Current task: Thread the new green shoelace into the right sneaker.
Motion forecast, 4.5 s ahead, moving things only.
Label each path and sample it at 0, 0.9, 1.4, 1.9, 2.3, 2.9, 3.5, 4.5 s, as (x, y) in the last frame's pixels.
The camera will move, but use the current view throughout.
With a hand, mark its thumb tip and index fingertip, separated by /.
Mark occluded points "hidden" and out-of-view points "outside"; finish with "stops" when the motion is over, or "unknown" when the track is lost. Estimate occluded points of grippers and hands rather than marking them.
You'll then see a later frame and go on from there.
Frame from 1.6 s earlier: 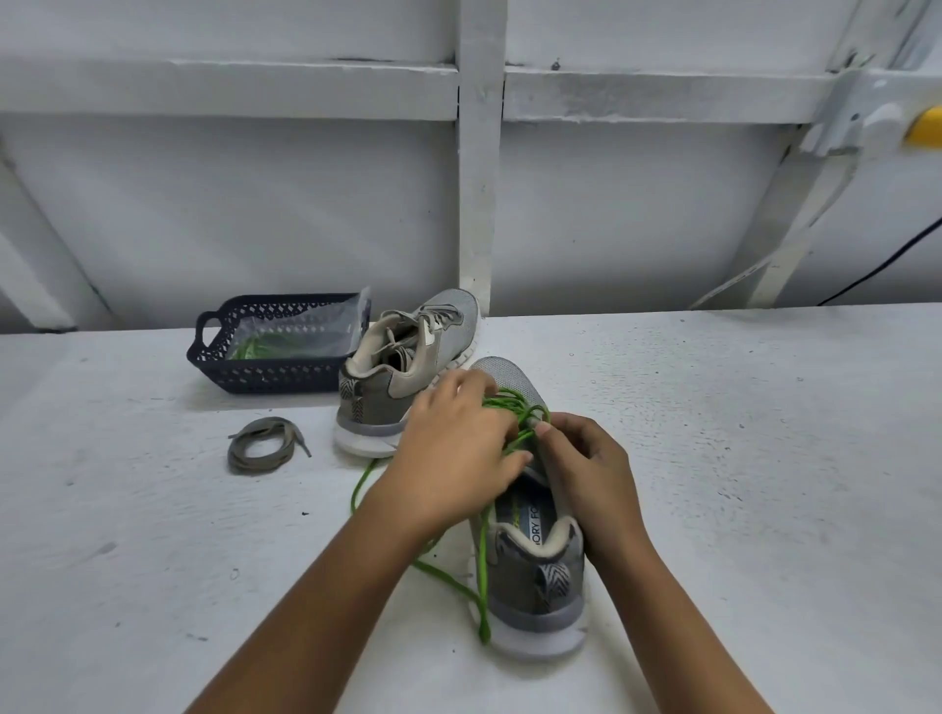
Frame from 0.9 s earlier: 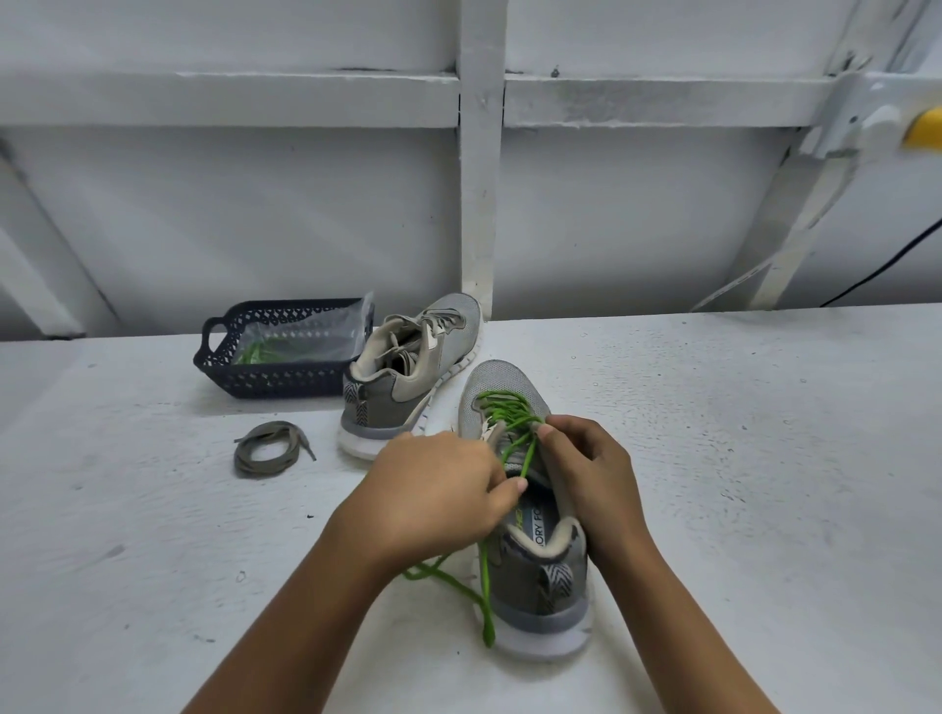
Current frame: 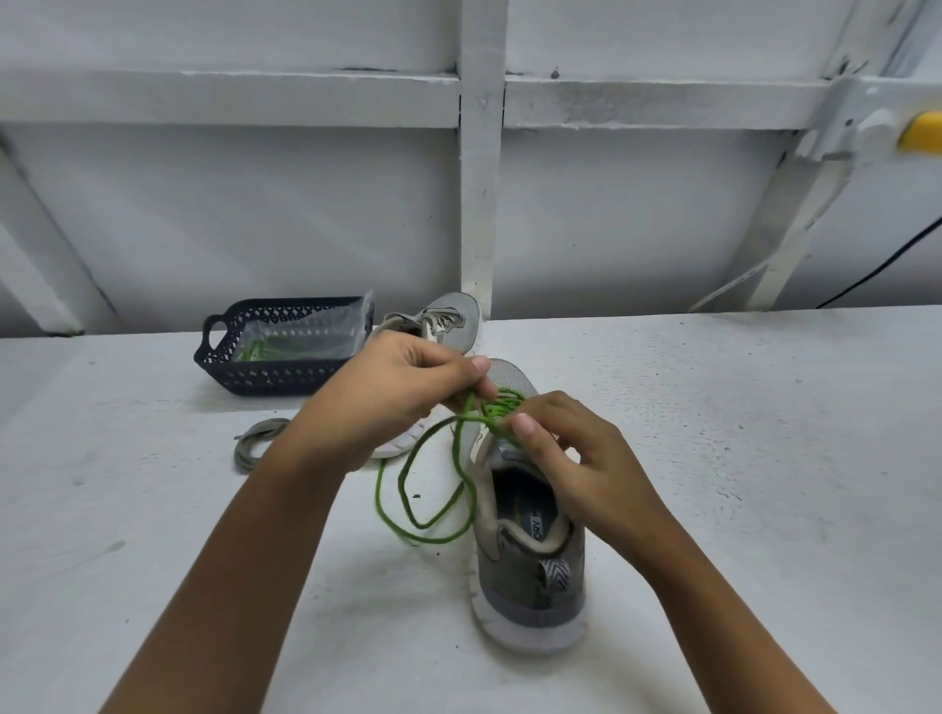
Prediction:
green shoelace: (486, 423) (505, 414) (502, 412) (498, 410) (494, 405) (495, 407) (497, 406) (510, 423)
left hand: (493, 356)/(504, 388) (477, 370)/(496, 392) (479, 399)/(497, 412) (459, 408)/(476, 407) (472, 415)/(475, 407) (483, 410)/(484, 408) (484, 416)/(489, 419) (483, 442)/(476, 413)
right hand: (513, 415)/(491, 437) (572, 238)/(556, 250) (518, 305)/(508, 326) (508, 346)/(507, 378) (493, 412)/(509, 441) (500, 417)/(505, 440) (509, 425)/(497, 434) (563, 418)/(570, 435)

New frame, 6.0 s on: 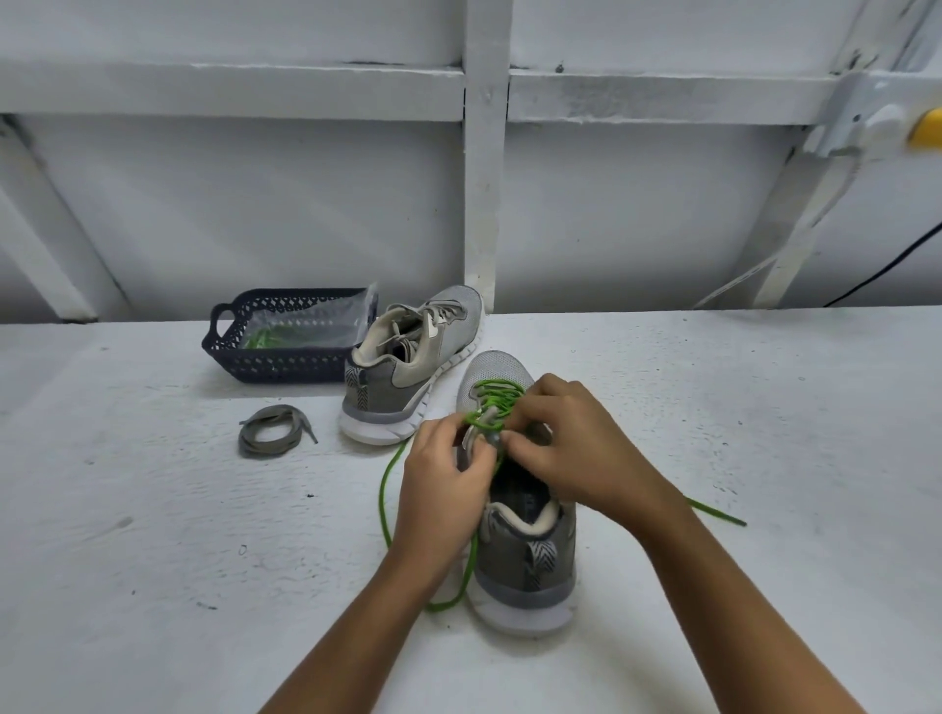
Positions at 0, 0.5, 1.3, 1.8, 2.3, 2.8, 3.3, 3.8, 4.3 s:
green shoelace: (493, 408) (509, 402) (540, 412) (508, 399) (513, 398) (515, 402) (513, 400) (509, 405) (507, 404)
left hand: (480, 430)/(477, 407) (484, 428)/(482, 402) (544, 379)/(549, 403) (476, 288)/(490, 301) (505, 339)/(490, 380) (532, 430)/(533, 427) (534, 431)/(535, 429) (452, 388)/(458, 397) (472, 396)/(470, 389)
right hand: (500, 427)/(501, 432) (549, 371)/(543, 384) (556, 322)/(529, 325) (539, 396)/(514, 399) (574, 400)/(564, 393) (562, 421)/(562, 423) (552, 428)/(541, 437) (535, 431)/(540, 423) (537, 432)/(541, 423)

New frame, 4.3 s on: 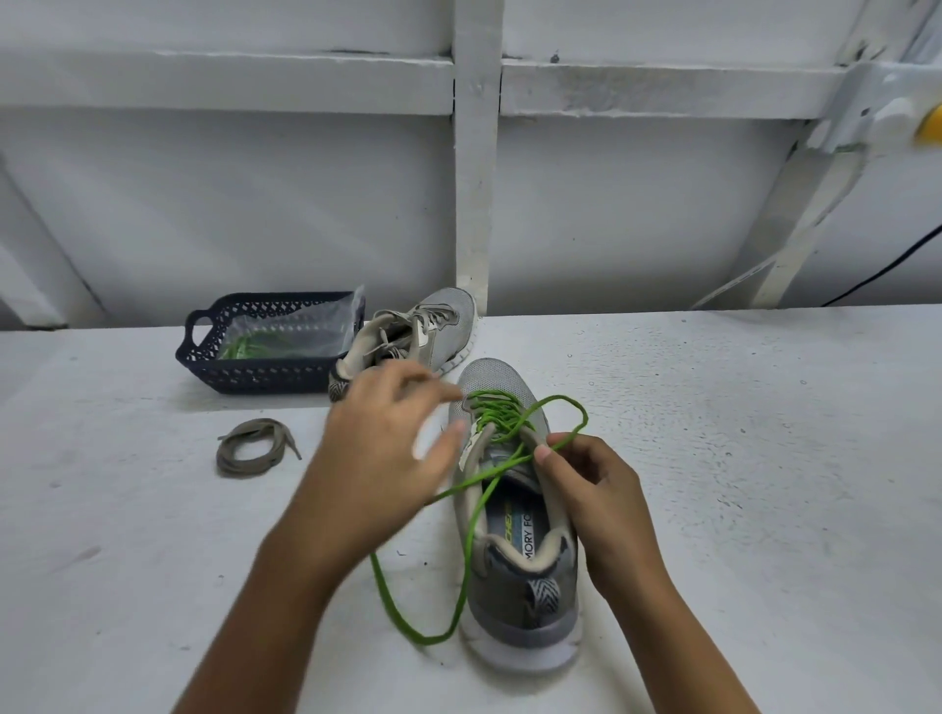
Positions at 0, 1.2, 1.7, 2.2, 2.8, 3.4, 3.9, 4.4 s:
left hand: (465, 417)/(464, 407) (486, 506)/(469, 493) (432, 367)/(479, 356) (437, 343)/(456, 335) (457, 428)/(474, 421) (449, 436)/(451, 436) (464, 440)/(470, 437) (480, 461)/(474, 448)
right hand: (536, 449)/(540, 440) (538, 449)/(549, 439) (556, 395)/(548, 419) (486, 330)/(476, 366) (511, 287)/(499, 298) (507, 425)/(502, 423) (490, 463)/(483, 450) (489, 458)/(489, 458)

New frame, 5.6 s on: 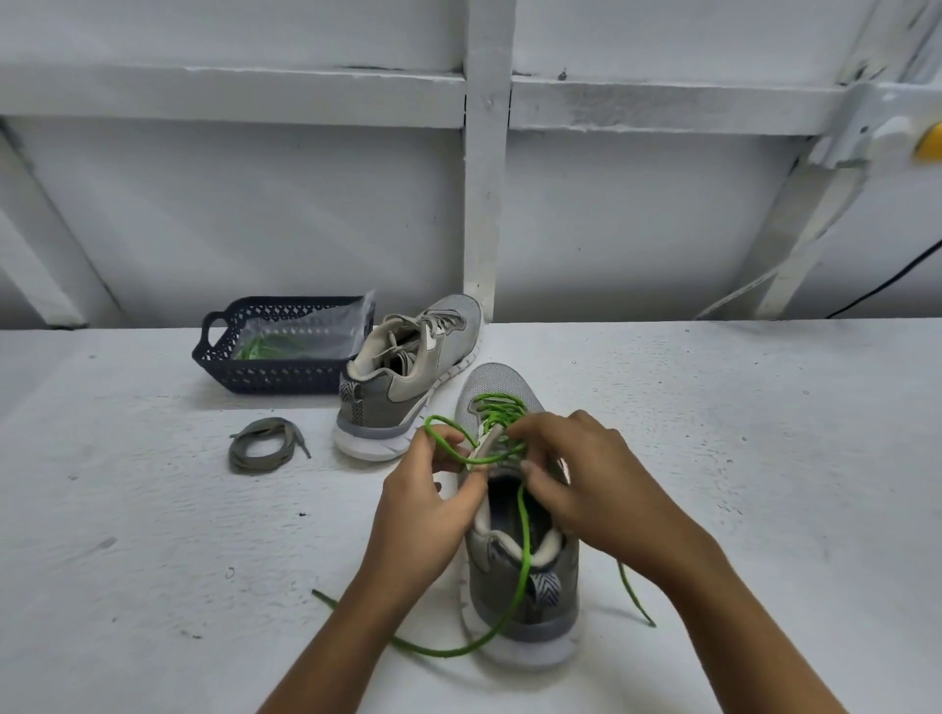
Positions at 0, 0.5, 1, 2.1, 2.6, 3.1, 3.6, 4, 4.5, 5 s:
left hand: (479, 468)/(469, 449) (479, 443)/(487, 450) (481, 434)/(490, 438) (484, 417)/(492, 424) (481, 406)/(488, 421) (485, 415)/(490, 423) (482, 413)/(492, 417) (490, 416)/(495, 418) (483, 400)/(489, 412) (482, 395)/(484, 403)
right hand: (524, 454)/(497, 430) (537, 470)/(533, 480) (516, 497)/(524, 507) (538, 430)/(532, 440) (537, 409)/(537, 425) (532, 416)/(525, 433) (531, 413)/(524, 428) (529, 411)/(522, 426) (532, 400)/(524, 415) (531, 405)/(524, 416)

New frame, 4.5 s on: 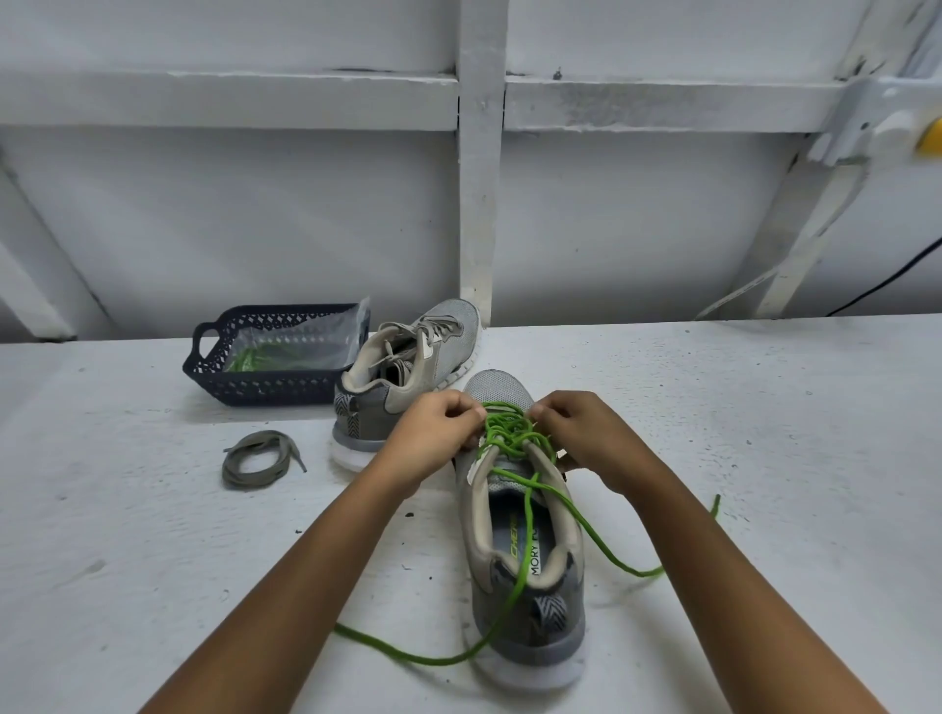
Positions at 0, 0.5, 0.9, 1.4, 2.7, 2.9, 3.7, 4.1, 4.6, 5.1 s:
left hand: (482, 410)/(488, 422) (481, 404)/(483, 413) (476, 406)/(483, 408) (476, 405)/(479, 409) (472, 398)/(474, 398) (488, 406)/(498, 403) (513, 468)/(515, 483) (513, 468)/(512, 464) (508, 468)/(514, 466) (503, 460)/(506, 455)
right hand: (532, 408)/(524, 424) (531, 414)/(524, 424) (535, 403)/(531, 412) (528, 411)/(524, 417) (527, 400)/(523, 399) (546, 411)/(540, 419) (534, 506)/(532, 514) (516, 486)/(512, 482) (513, 468)/(494, 469) (550, 381)/(548, 380)

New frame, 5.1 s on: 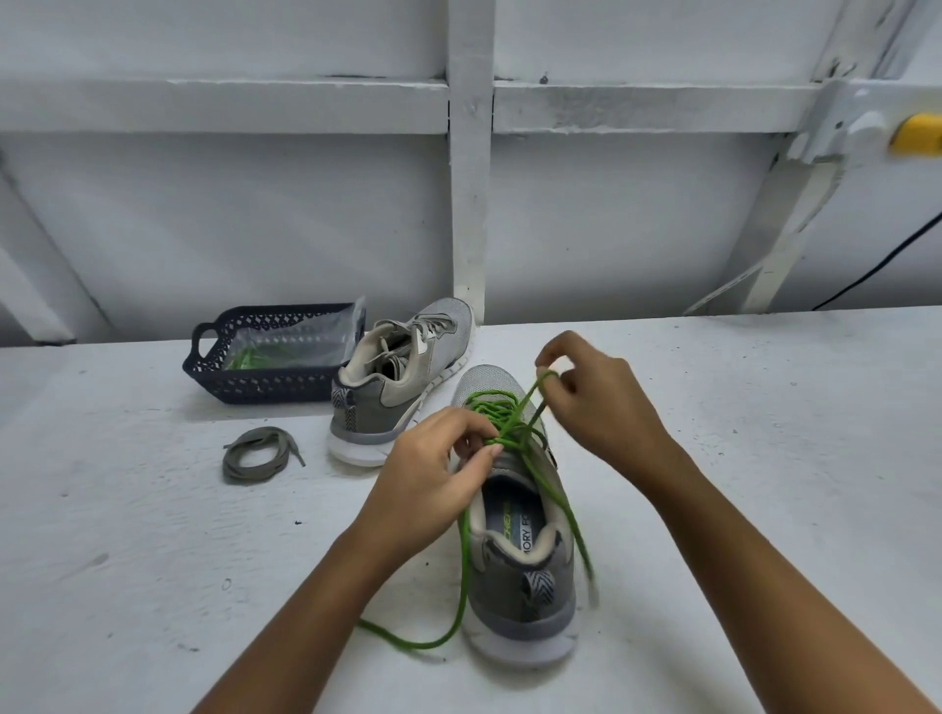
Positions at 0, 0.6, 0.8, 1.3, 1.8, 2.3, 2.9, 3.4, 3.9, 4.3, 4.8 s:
left hand: (495, 447)/(498, 442) (491, 459)/(502, 444) (483, 449)/(491, 420) (478, 460)/(471, 434) (450, 472)/(433, 448) (507, 479)/(467, 448) (463, 438)/(446, 465) (504, 405)/(530, 398) (517, 441)/(507, 395) (516, 425)/(512, 421) (509, 424)/(502, 431)
right hand: (539, 371)/(538, 370) (590, 399)/(575, 362) (562, 430)/(577, 417) (533, 452)/(534, 425) (549, 451)/(536, 436) (524, 446)/(513, 424) (558, 427)/(580, 462) (544, 404)/(519, 395) (524, 439)/(507, 430) (527, 411)/(517, 417) (536, 378)/(546, 418)

